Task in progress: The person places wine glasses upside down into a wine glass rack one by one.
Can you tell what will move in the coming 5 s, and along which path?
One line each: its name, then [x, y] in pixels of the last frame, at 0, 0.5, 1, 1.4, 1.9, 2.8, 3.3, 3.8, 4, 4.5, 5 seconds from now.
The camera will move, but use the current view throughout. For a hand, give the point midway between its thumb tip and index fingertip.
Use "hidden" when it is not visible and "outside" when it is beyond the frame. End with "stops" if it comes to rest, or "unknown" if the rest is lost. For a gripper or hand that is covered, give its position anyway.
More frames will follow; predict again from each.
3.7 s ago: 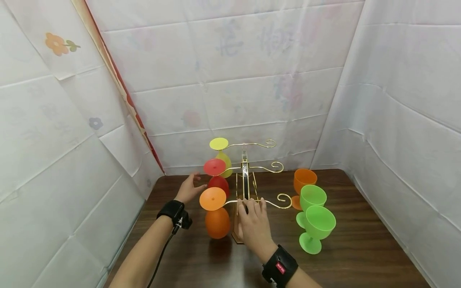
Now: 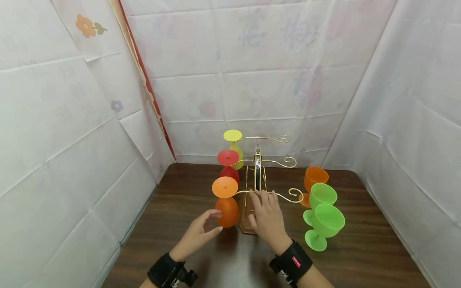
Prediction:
green plastic wine glass: [325, 226] [325, 226] [325, 226] [325, 226] [322, 226] [300, 235] [269, 250] [253, 252] [249, 251] [247, 245] [248, 244]
left hand: [216, 220] [219, 225] [217, 229] [218, 230] [220, 235] [225, 236] [231, 239] [235, 239] stops
right hand: [247, 201] [245, 206] [282, 222] [325, 221] [325, 225] [298, 235] [264, 252] [248, 265] [241, 268] [236, 274] [235, 275]

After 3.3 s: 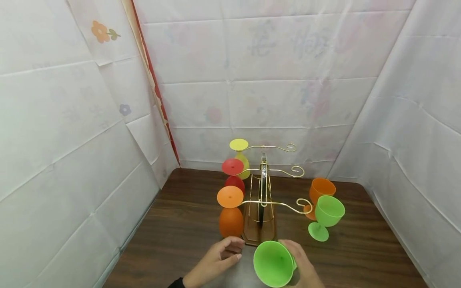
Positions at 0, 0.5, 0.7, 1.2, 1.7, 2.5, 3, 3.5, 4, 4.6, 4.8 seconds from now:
green plastic wine glass: [276, 263] [259, 265] [256, 263] [253, 257] [254, 256] [254, 250] [261, 251] [284, 245] [318, 233] [332, 222] [328, 218]
left hand: [236, 250] [240, 250] [240, 249] [241, 249] [243, 251] [241, 251] [252, 258] [260, 243] [269, 220] [267, 215] [267, 214]
right hand: [271, 265] [254, 279] [247, 282] outside outside [266, 247] [259, 257] [278, 251] [310, 241] [326, 228] [323, 224]

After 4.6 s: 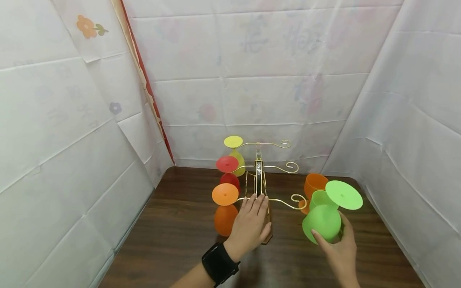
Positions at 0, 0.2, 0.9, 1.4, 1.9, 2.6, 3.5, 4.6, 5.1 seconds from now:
green plastic wine glass: [326, 217] [322, 213] [306, 205] [294, 203] [284, 207] [289, 215] [299, 215] [291, 215] [291, 216]
right hand: [321, 223] [318, 219] [301, 211] [288, 209] [281, 215] [284, 222] [294, 221] [286, 221] [288, 221]

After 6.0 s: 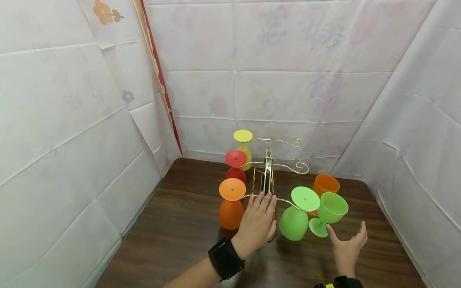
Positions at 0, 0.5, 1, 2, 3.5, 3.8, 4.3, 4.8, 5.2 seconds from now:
green plastic wine glass: [330, 212] [330, 212] [330, 213] [334, 213] [331, 250] [324, 252] [303, 249] [276, 241] [266, 242]
right hand: [342, 224] [331, 222] [328, 218] [332, 216] [326, 254] [320, 255] [301, 251] [273, 242] [263, 244]

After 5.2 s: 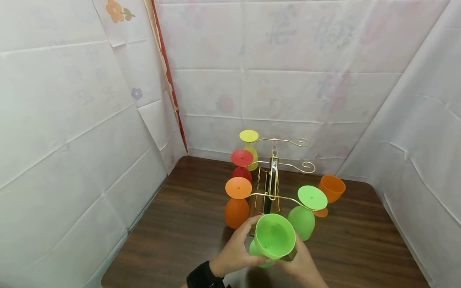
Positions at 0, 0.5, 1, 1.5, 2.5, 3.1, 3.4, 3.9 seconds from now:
green plastic wine glass: [273, 239] [273, 245] [279, 258] [277, 256] [278, 239] [280, 240] [288, 240] hidden
left hand: [262, 237] [265, 246] [281, 281] [282, 278] [270, 241] [272, 245] [280, 241] unknown
right hand: [268, 242] [280, 241] [277, 246] [274, 244] [279, 243] [278, 246] [285, 247] unknown

